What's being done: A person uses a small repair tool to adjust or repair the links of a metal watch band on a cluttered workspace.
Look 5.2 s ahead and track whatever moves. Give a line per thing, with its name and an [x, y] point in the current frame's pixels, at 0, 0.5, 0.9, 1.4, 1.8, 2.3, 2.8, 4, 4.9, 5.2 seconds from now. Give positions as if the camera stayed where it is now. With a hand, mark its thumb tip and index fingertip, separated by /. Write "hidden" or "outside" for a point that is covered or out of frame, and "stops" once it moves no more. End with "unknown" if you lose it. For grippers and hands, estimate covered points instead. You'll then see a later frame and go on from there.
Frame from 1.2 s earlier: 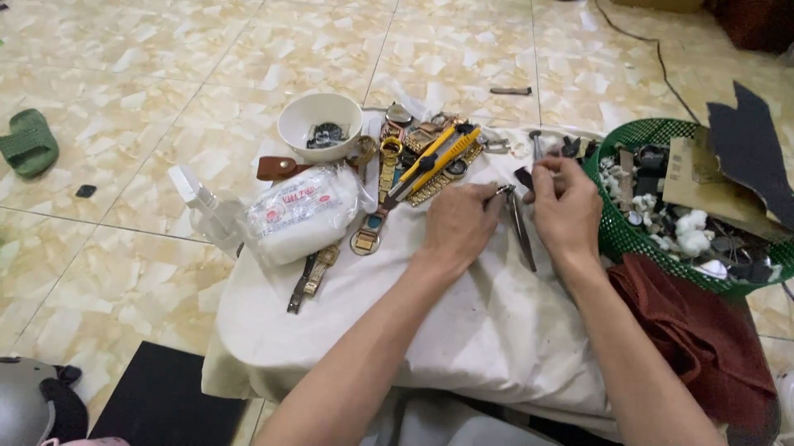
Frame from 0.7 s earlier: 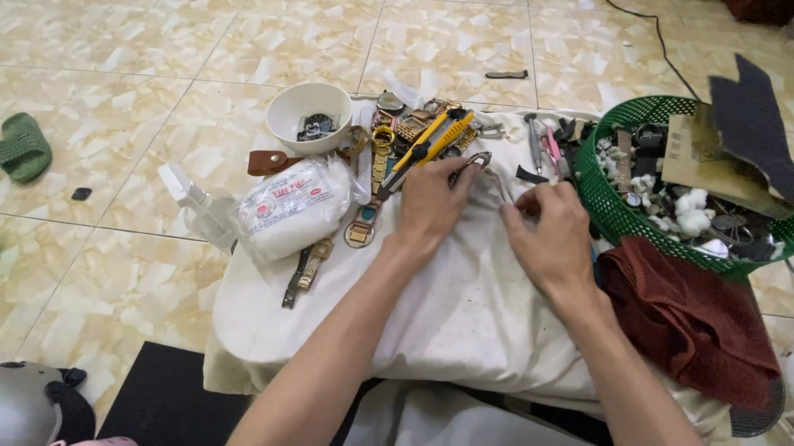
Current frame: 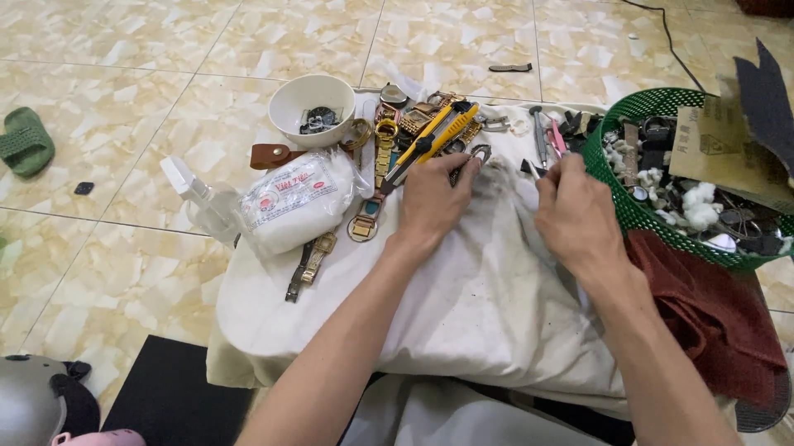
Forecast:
small metal watch: [475, 157] [474, 161] [492, 170] [491, 167] [492, 173] [492, 172] stops
metal tweezers: [541, 177] [518, 180] [533, 172] [524, 192] [521, 189] [522, 186] [512, 196] [517, 188] stops
left hand: [473, 160]/[475, 160] [476, 161]/[476, 159] [485, 175]/[491, 177] [491, 176]/[495, 178] [494, 176]/[486, 189] [490, 176]/[487, 186] [481, 182]/[483, 176] stops
right hand: [544, 187]/[548, 186] [517, 182]/[524, 182] [535, 178]/[537, 177] [522, 194]/[528, 195] [520, 191]/[524, 191] [523, 187]/[526, 191] [517, 197]/[518, 201] [515, 190]/[520, 193] stops

